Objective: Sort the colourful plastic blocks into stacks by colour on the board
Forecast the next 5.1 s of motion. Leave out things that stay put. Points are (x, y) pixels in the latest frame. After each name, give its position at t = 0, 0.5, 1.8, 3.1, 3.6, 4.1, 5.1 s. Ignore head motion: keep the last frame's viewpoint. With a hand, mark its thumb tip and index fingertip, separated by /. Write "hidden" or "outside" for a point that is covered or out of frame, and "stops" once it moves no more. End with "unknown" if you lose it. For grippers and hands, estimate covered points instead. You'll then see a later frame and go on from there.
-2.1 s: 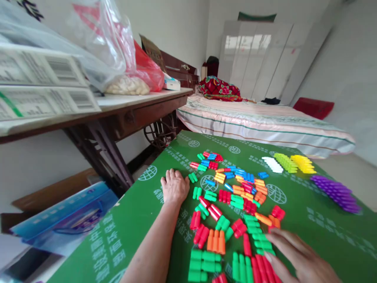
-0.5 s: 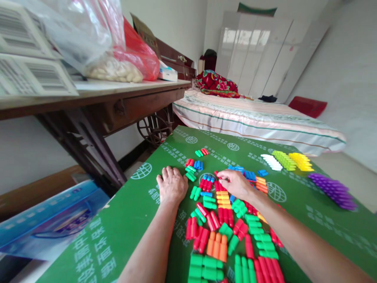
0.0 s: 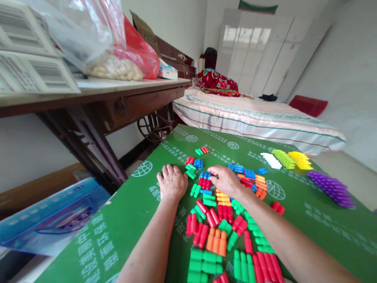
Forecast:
red plastic block: hidden hidden (300, 203) (293, 167) (294, 167) (296, 170) (299, 170)
right hand: (211, 178)/(206, 174) (216, 181)/(217, 179) (301, 207)/(294, 190) (292, 172)/(296, 163) (293, 171)/(298, 162) (295, 173)/(300, 165) (228, 181)/(227, 180)

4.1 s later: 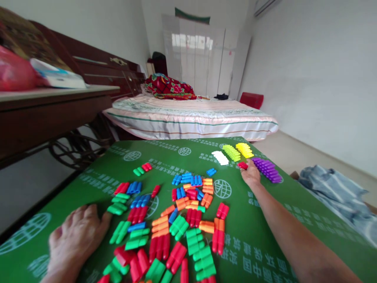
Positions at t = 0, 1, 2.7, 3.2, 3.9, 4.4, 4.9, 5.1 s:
small red plastic block: (174, 194) (174, 203) (246, 177) (247, 169) (247, 169) stops
single red peg block: (156, 191) (156, 191) (156, 191) (156, 191) (156, 191) (156, 191) (159, 193) (197, 178)
left hand: (104, 206)/(100, 206) (105, 218)/(98, 215) unknown
right hand: (243, 168)/(246, 159) (173, 206)/(173, 204) (243, 179)/(243, 174) (244, 170)/(253, 159) (245, 169)/(253, 159) (180, 191)/(180, 188) (157, 199)/(160, 195) (197, 183)/(198, 172)

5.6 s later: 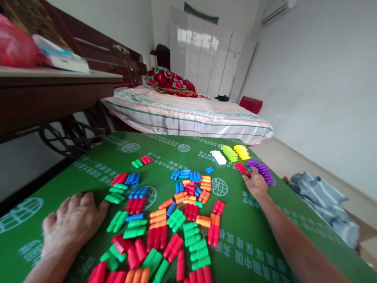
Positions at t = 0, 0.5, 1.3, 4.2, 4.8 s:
red plastic block: (190, 189) (190, 189) (190, 189) (249, 175) (251, 176)
right hand: (246, 175)/(252, 168) (244, 173)/(250, 168) (201, 188)/(203, 189) (246, 176)/(250, 177) (248, 177)/(251, 177)

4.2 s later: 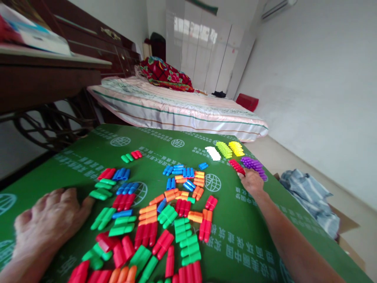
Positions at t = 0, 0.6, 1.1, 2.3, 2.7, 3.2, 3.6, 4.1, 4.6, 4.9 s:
bunch of red plastic blocks: (146, 234) (146, 234) (146, 234) (151, 249) (151, 252) (156, 248) (157, 243) (156, 249) (161, 246) (157, 244)
left hand: (86, 194)/(77, 196) (88, 195)/(78, 196) (91, 199)/(79, 198) (96, 203)/(82, 201) (96, 204)/(82, 202) (96, 203)/(83, 201) (96, 203)/(84, 201) (96, 203)/(83, 199) (95, 202)/(83, 200) (91, 201)/(81, 198)
right hand: (240, 173)/(243, 174) (241, 174)/(244, 174) (206, 191)/(202, 189) (151, 258)/(153, 260) (148, 264)/(152, 262) (154, 259)/(154, 255) (160, 253)/(152, 245) (157, 256)/(150, 253) (162, 253)/(161, 248) (155, 259)/(157, 252)

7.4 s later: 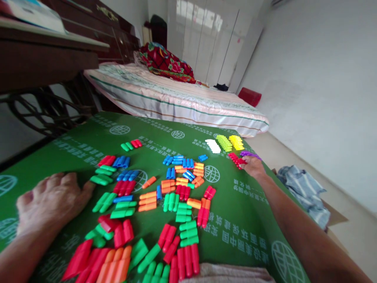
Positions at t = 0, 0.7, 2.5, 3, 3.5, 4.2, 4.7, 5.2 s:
bunch of red plastic blocks: (242, 161) (241, 159) (241, 162) (241, 162) (241, 162) (239, 169) stops
red three-peg block: (183, 193) (183, 193) (183, 193) (183, 193) (183, 193) (183, 193) (187, 202) (188, 201)
right hand: (240, 165)/(240, 161) (241, 161)/(242, 158) (239, 166)/(239, 163) (238, 166)/(239, 160) (239, 165)/(243, 157) (207, 188)/(202, 181) (191, 201)/(181, 205) (190, 202)/(184, 203)

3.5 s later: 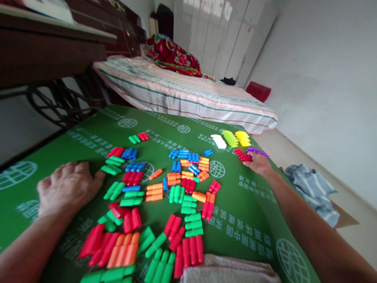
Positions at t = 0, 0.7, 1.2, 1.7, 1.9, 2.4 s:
red three-peg block: (188, 186) (188, 186) (191, 195) (192, 194) stops
left hand: (98, 169)/(87, 171) (101, 175)/(90, 171) stops
right hand: (244, 161)/(248, 153) (212, 182)/(207, 175) (195, 194)/(185, 197) (194, 194)/(188, 195) (195, 198)/(191, 197) (192, 203)/(187, 196)

